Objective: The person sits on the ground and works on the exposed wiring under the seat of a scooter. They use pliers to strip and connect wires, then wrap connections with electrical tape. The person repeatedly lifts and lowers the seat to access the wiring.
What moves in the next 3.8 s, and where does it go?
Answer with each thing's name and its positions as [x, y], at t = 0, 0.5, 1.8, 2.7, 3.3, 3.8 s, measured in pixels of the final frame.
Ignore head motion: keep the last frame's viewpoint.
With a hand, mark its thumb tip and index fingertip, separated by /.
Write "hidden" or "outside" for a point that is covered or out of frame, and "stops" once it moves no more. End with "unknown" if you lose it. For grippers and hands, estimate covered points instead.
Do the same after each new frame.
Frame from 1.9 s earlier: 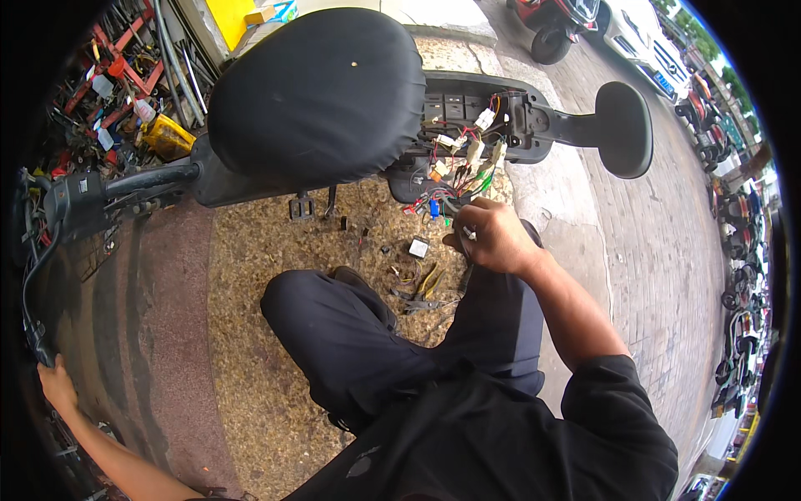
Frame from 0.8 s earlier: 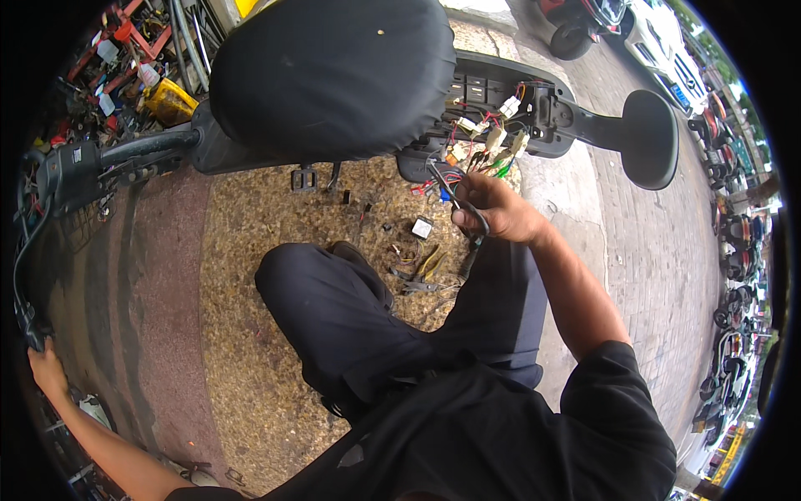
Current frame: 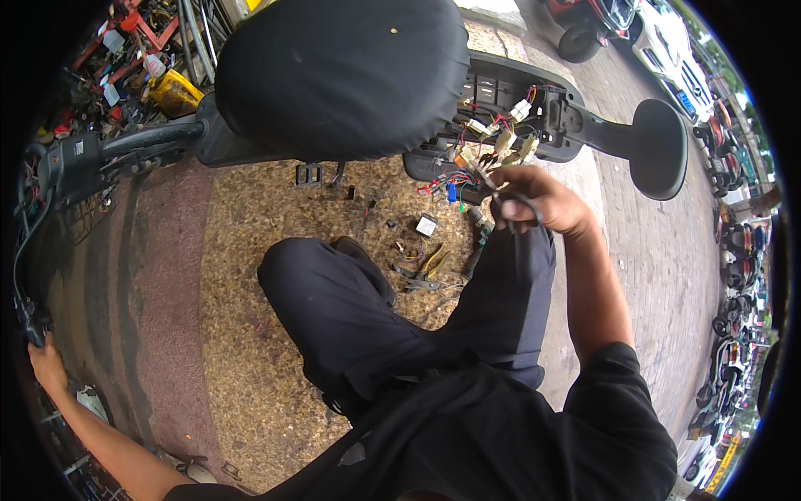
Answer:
right hand: [501, 210]/[488, 192] outside outside stops

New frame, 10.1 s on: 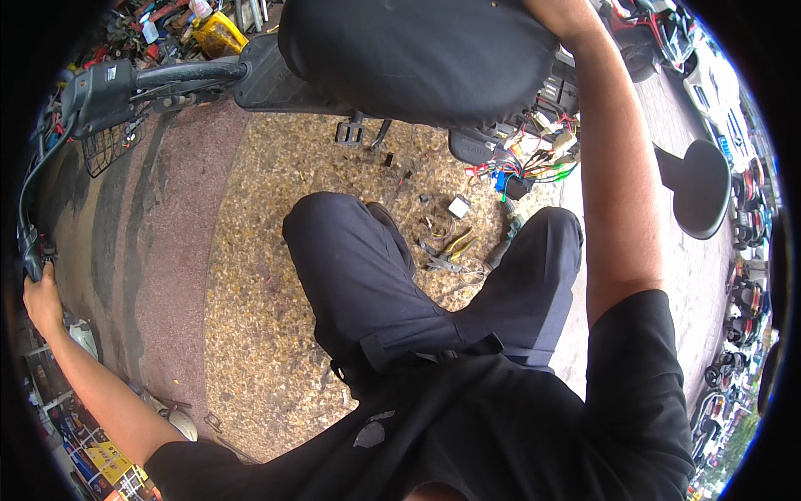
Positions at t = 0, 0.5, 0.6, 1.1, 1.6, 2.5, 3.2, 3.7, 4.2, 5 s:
dark-handled metal scissors: hidden outside outside outside outside outside [629, 38] [444, 257] stops
right hand: outside outside outside outside outside outside [623, 22]/[621, 8] [443, 271]/[449, 255] [439, 268]/[449, 255] [433, 258]/[444, 271]

